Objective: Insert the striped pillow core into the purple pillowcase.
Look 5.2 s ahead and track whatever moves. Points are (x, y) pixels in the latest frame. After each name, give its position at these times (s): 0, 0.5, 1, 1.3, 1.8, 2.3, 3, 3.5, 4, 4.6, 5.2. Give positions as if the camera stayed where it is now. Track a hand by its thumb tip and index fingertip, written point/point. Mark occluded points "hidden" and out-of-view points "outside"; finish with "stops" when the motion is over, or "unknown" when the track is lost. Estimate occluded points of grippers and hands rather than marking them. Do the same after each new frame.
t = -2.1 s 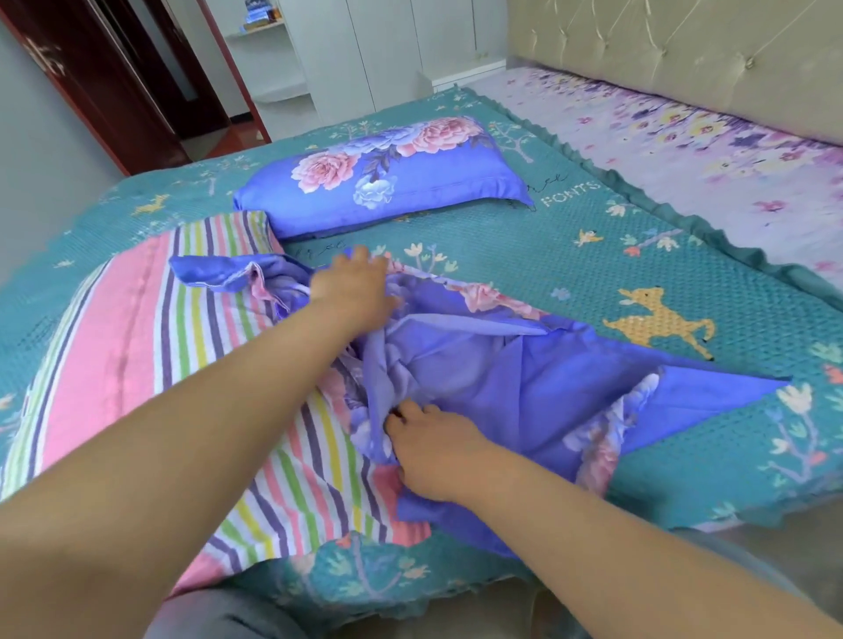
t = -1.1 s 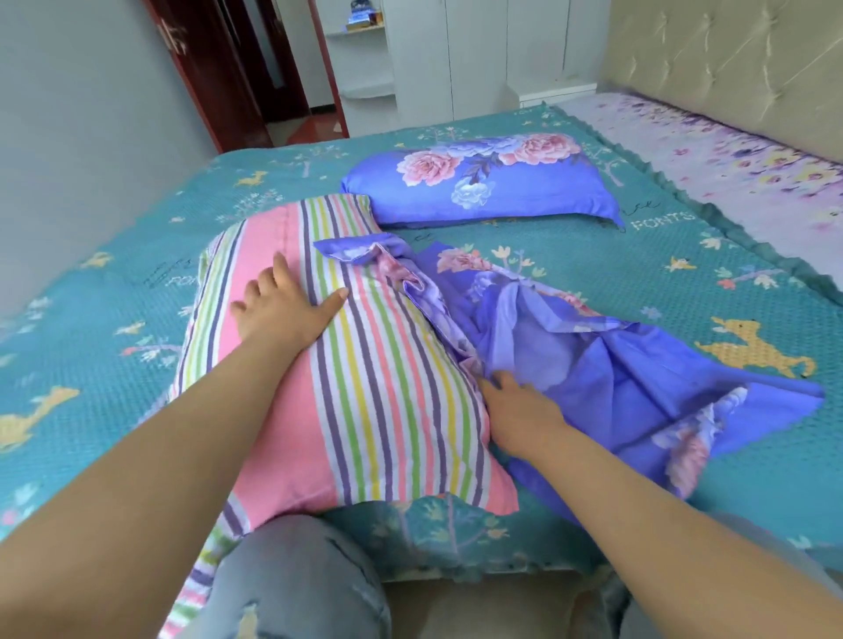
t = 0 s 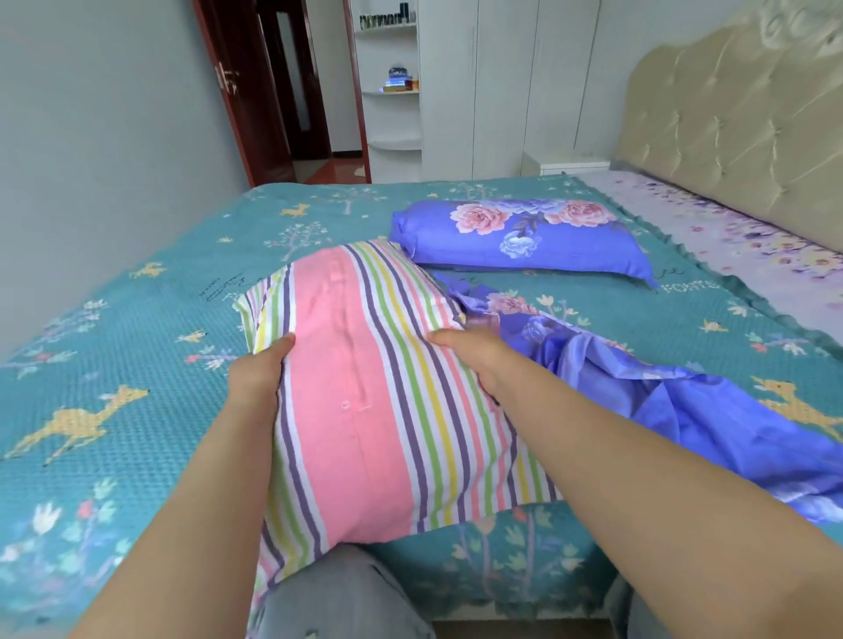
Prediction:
pink striped pillow core: (375, 395) (391, 343) (714, 438) (654, 422) (752, 392) (769, 482) (748, 470) (768, 463) (756, 476) (791, 515) (756, 474)
purple floral pillowcase: (645, 395) (645, 395) (645, 395) (645, 395) (645, 395) (645, 395) (645, 395) (645, 395) (645, 395) (645, 395) (503, 392)
left hand: (296, 330)/(281, 358) (242, 241)/(268, 264) (544, 442)/(534, 374) (477, 427)/(477, 335) (510, 386)/(516, 367) (608, 476)/(617, 415) (614, 397)/(622, 339) (638, 377)/(696, 316) (645, 366)/(641, 361) (560, 325)/(539, 307) (436, 375)/(429, 373)
right hand: (427, 331)/(439, 331) (507, 225)/(479, 196) (593, 339)/(629, 339) (565, 342)/(606, 332) (622, 267)/(651, 258) (631, 365)/(650, 355) (642, 377)/(657, 318) (671, 324)/(657, 350) (626, 400)/(640, 366) (652, 403)/(662, 376) (646, 386)/(656, 362)

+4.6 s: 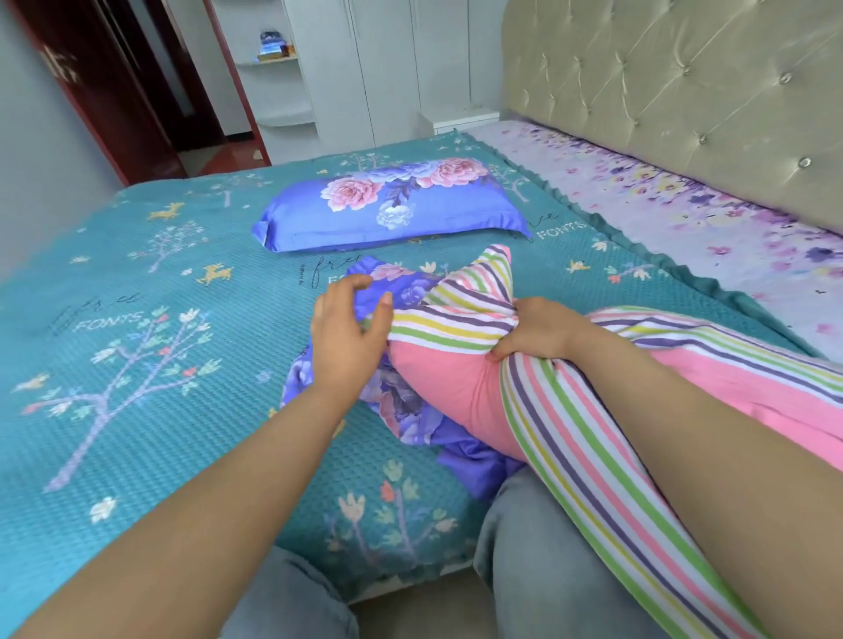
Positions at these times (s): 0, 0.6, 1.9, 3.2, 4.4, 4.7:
pink striped pillow core: (593, 441) (568, 411) (494, 400) (529, 374) (539, 379) (522, 376)
purple floral pillowcase: (402, 402) (367, 373) (153, 425) (221, 404) (299, 458) (285, 458)
left hand: (382, 302)/(363, 286) (301, 371)/(291, 370) (242, 387)/(250, 391) (249, 338)/(257, 314) (293, 378)/(284, 377) (290, 354)/(295, 362)
right hand: (483, 361)/(501, 329) (478, 345)/(494, 318) (369, 399)/(346, 329) (355, 402)/(345, 319) (348, 364)/(371, 266) (317, 409)/(326, 320)

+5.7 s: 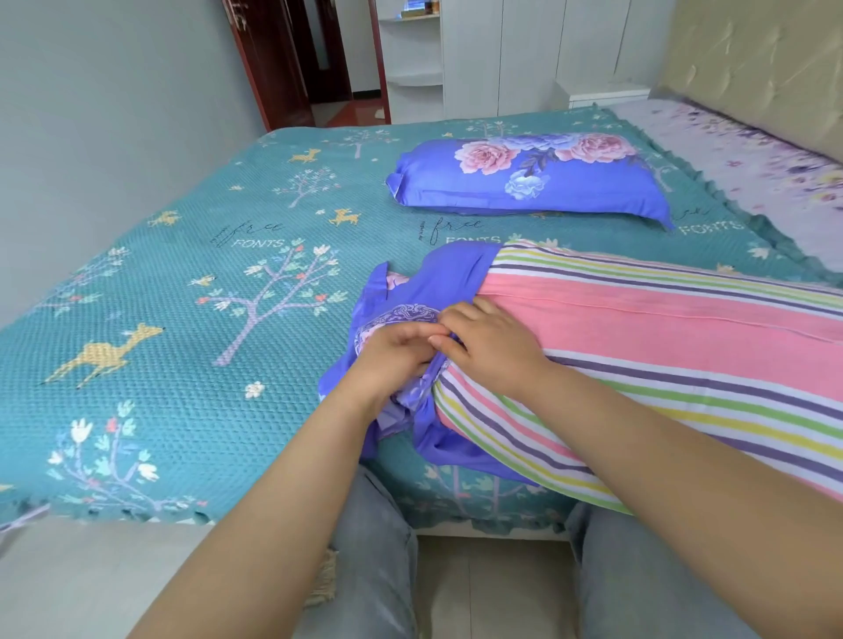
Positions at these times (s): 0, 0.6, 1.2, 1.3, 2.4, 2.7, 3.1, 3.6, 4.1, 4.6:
pink striped pillow core: (659, 362) (635, 352) (613, 348) (613, 351) (664, 346) (661, 360) (675, 356) (675, 356) (620, 371) (622, 376)
purple floral pillowcase: (408, 316) (385, 337) (399, 334) (401, 335) (417, 322) (413, 306) (420, 283) (417, 353) (414, 369) (397, 396)
left hand: (430, 350)/(448, 335) (275, 297)/(295, 288) (335, 316)/(325, 330) (326, 318)/(339, 346) (360, 308)/(359, 323) (360, 276)/(356, 293) (361, 236)/(350, 248) (345, 322)/(314, 291) (460, 307)/(439, 288) (425, 312)/(421, 311)
right hand: (429, 339)/(438, 334) (434, 402)/(423, 376) (434, 359)/(431, 353) (435, 349)/(435, 347) (448, 382)/(467, 382) (414, 444)/(450, 366) (463, 413)/(456, 389) (447, 266)/(439, 249) (474, 269)/(518, 261) (494, 259)/(537, 248)

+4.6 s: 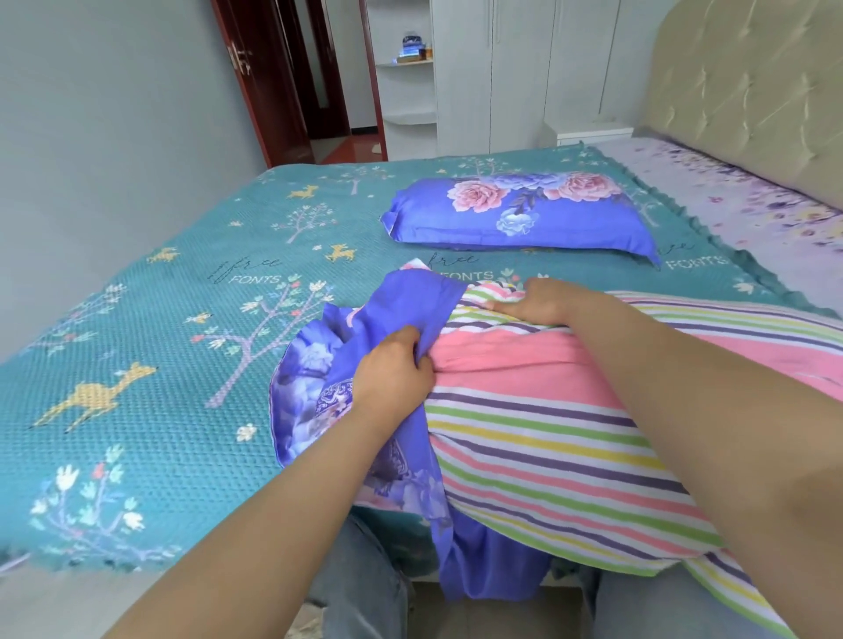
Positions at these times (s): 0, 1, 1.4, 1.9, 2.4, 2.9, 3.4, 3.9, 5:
pink striped pillow core: (613, 422) (698, 415) (695, 415) (685, 423) (671, 420) (681, 423) (621, 426) (590, 409) (578, 417)
purple floral pillowcase: (389, 441) (376, 441) (379, 420) (359, 353) (394, 407) (373, 394) (363, 399) (344, 377) (391, 391)
left hand: (417, 355)/(413, 355) (462, 297)/(464, 301) (416, 291)/(423, 288) (480, 313)/(476, 332) (462, 314)/(479, 330) (388, 270)/(375, 280) (336, 260)/(331, 271) (279, 232)/(283, 241) (435, 282)/(429, 289)
right hand: (484, 302)/(527, 289) (419, 361)/(409, 324) (469, 336)/(476, 308) (463, 366)/(461, 355) (483, 315)/(476, 307) (497, 312)/(494, 304) (483, 291)/(483, 268) (457, 234)/(457, 247) (510, 296)/(484, 281)

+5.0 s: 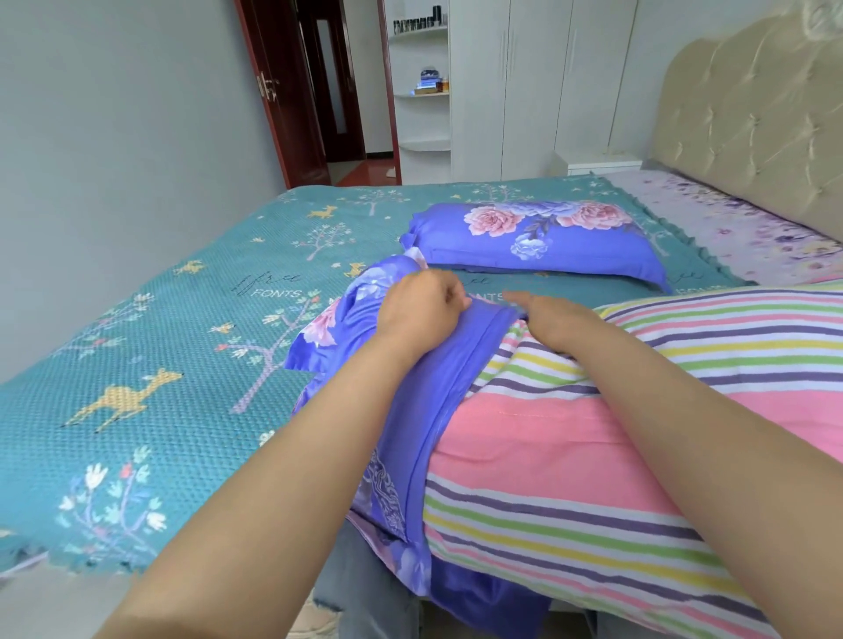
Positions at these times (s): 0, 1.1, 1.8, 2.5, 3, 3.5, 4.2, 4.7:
pink striped pillow core: (593, 435) (516, 282) (512, 290) (503, 288) stops
purple floral pillowcase: (415, 402) (515, 417) (567, 426) (526, 430) (544, 436) (529, 424) (524, 428) (517, 410)
left hand: (461, 299)/(455, 306) (433, 352)/(457, 370) (458, 414)/(456, 383) (423, 423)/(405, 445) (397, 413)/(389, 429) (392, 374)/(393, 387) (422, 374)/(421, 379) (398, 381)/(394, 374)
right hand: (530, 315)/(504, 301) (429, 325)/(421, 309) (460, 411)/(490, 365) (595, 421)/(586, 409) (442, 439)/(455, 433) (424, 379)/(438, 381) (470, 334)/(480, 342) (493, 472)/(521, 448)

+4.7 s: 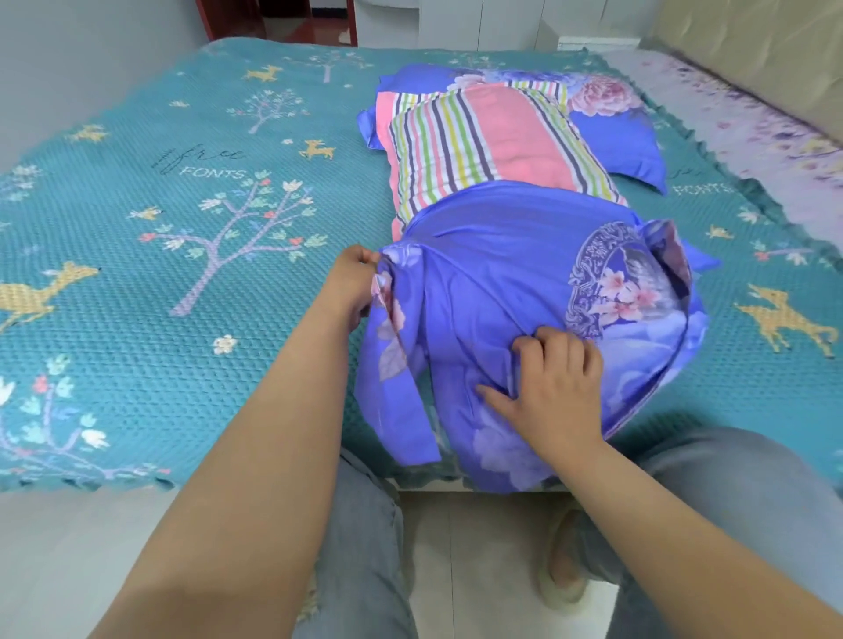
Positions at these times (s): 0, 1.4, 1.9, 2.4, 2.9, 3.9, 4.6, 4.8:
purple floral pillowcase: (527, 310) (528, 331) (525, 362) (517, 357) (514, 351) (549, 325) stops
left hand: (383, 276)/(380, 268) (396, 271)/(379, 292) (357, 292)/(356, 296) (385, 263)/(358, 279) (343, 256)/(348, 256) (392, 257)/(401, 268) (412, 247)/(401, 271) (400, 258)/(390, 281)
right hand: (494, 377)/(528, 351) (455, 202)/(465, 209) (401, 319)/(406, 294) (401, 263)/(422, 255) (393, 287)/(425, 278) (453, 270)/(472, 263) (409, 326)/(422, 305) (430, 322)/(448, 300)

